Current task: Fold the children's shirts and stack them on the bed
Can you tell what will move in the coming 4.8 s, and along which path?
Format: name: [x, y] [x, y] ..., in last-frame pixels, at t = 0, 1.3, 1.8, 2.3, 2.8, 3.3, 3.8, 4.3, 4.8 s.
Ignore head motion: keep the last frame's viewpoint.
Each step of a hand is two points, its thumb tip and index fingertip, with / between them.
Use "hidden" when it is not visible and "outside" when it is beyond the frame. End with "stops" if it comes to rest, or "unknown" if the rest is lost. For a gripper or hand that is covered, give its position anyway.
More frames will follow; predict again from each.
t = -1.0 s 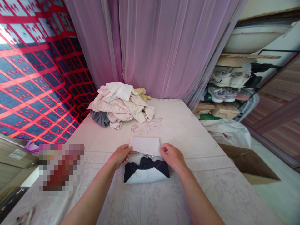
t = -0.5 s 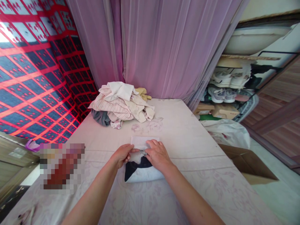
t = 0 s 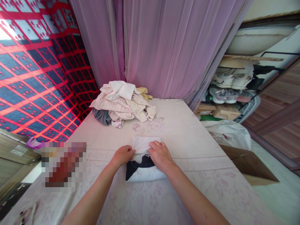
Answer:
left hand: [135, 150]/[132, 154] [137, 149]/[141, 142] [146, 155]/[152, 151] [146, 155]/[152, 151] [145, 155]/[152, 152] [136, 145]/[140, 139] [132, 143]/[135, 137] [133, 143]/[136, 139] [141, 146]/[141, 138]
right hand: [151, 153]/[151, 155] [168, 155]/[161, 150] [165, 154]/[159, 153] [159, 157]/[155, 152] [155, 156]/[155, 156] [156, 153]/[156, 155] [161, 140]/[161, 138] [161, 138]/[159, 136] [151, 146]/[149, 138]

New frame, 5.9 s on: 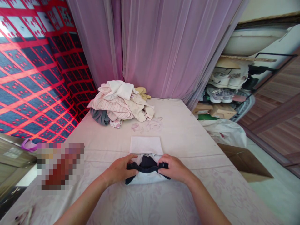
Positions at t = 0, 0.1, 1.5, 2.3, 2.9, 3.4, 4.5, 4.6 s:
white and navy child's shirt: [147, 161] [147, 161] [148, 164] [147, 148] [147, 150] [146, 149] [148, 149] [150, 151]
left hand: [137, 172]/[138, 158] [138, 175]/[142, 162] [131, 184]/[141, 183] [139, 139]/[140, 138] [134, 146]/[136, 137] [144, 152]/[142, 140] [134, 153]/[132, 156] [135, 155]/[133, 157]
right hand: [161, 170]/[158, 167] [162, 171]/[158, 169] [171, 181]/[159, 181] [158, 137]/[157, 131] [159, 137]/[158, 131] [150, 147]/[150, 138] [161, 152]/[163, 156] [163, 153]/[166, 156]

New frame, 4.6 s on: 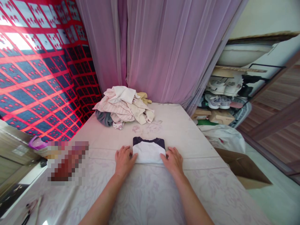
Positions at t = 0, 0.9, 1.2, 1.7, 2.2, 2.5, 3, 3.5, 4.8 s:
left hand: [135, 154]/[133, 156] [134, 160]/[133, 158] [134, 160]/[134, 161] [134, 160]/[134, 163] [134, 160]/[133, 153] [134, 160]/[134, 152] [134, 163]/[137, 154] [135, 162]/[137, 154] [157, 141]/[159, 141]
right hand: [161, 154]/[164, 157] [137, 141]/[135, 142] [138, 139]/[136, 140] [136, 139]/[136, 139] [136, 144]/[131, 148] [136, 146]/[134, 149] [136, 140]/[132, 139] [140, 142]/[135, 138] [164, 153]/[163, 155]

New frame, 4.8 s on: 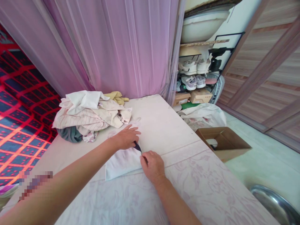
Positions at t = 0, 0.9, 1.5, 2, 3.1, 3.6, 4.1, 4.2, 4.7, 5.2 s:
left hand: [134, 145]/[136, 144] [139, 139]/[136, 140] [138, 139]/[135, 137] [136, 153]/[139, 144] [110, 160]/[109, 148] [119, 190]/[120, 171] [125, 189]/[126, 170] [124, 189]/[125, 171] [95, 163]/[97, 158] [89, 164]/[101, 156]
right hand: [143, 157]/[143, 159] [143, 156]/[142, 158] [134, 164]/[133, 153] [136, 161]/[134, 153] [142, 146]/[141, 141] [129, 184]/[125, 168] [130, 182]/[127, 167] [133, 176]/[131, 164] [150, 150]/[150, 143] [144, 152]/[145, 146]

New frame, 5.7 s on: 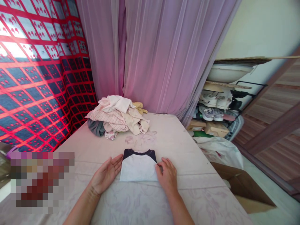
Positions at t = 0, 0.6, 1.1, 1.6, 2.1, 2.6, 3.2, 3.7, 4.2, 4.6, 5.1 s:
white and navy child's shirt: [139, 166] [139, 166] [139, 166] [139, 166] [139, 165] [139, 165] [140, 165] [139, 163] [152, 154] [164, 134] [171, 137]
left hand: [113, 156]/[123, 155] [114, 156]/[120, 155] [114, 157]/[120, 155] [113, 158]/[119, 155] [113, 158]/[119, 155] [113, 158]/[119, 156] [113, 158]/[119, 156] [113, 158]/[119, 155] [110, 158]/[116, 155] [111, 156]/[117, 152] [111, 157]/[119, 152]
right hand: [157, 165]/[157, 166] [157, 164]/[157, 164] [156, 165]/[157, 166] [156, 164]/[156, 162] [156, 163]/[155, 164] [154, 165]/[155, 165] [149, 161]/[149, 160] [148, 155]/[149, 156] [156, 145]/[158, 145] [168, 126]/[169, 127] [179, 129]/[181, 127]

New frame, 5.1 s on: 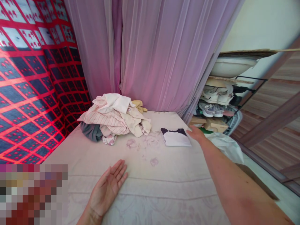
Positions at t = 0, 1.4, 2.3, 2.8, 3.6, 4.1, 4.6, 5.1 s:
white and navy child's shirt: [176, 137] hidden [174, 129] stops
left hand: [112, 167]/[121, 161] [112, 168]/[121, 160] [112, 169]/[122, 159] [113, 168]/[121, 160] [113, 168]/[119, 160] [118, 175]/[117, 161] [116, 171]/[121, 163] [114, 170]/[120, 163]

